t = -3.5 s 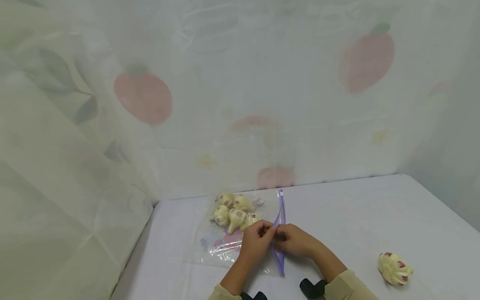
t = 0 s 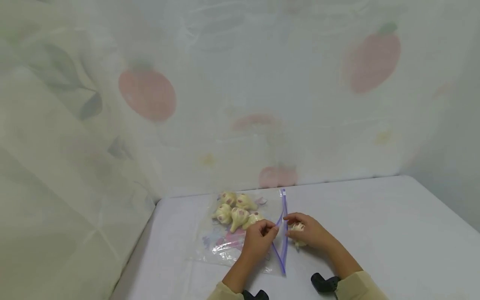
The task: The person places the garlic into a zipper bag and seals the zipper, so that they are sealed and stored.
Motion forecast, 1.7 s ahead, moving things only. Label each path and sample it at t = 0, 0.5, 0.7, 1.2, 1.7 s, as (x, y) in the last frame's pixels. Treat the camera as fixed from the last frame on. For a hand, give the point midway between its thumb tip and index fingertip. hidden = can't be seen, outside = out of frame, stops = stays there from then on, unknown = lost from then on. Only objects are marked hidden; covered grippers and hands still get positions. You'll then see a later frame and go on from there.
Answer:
purple-streaked garlic bulb: (299, 234) (296, 231) (296, 223) (285, 229) (270, 216)

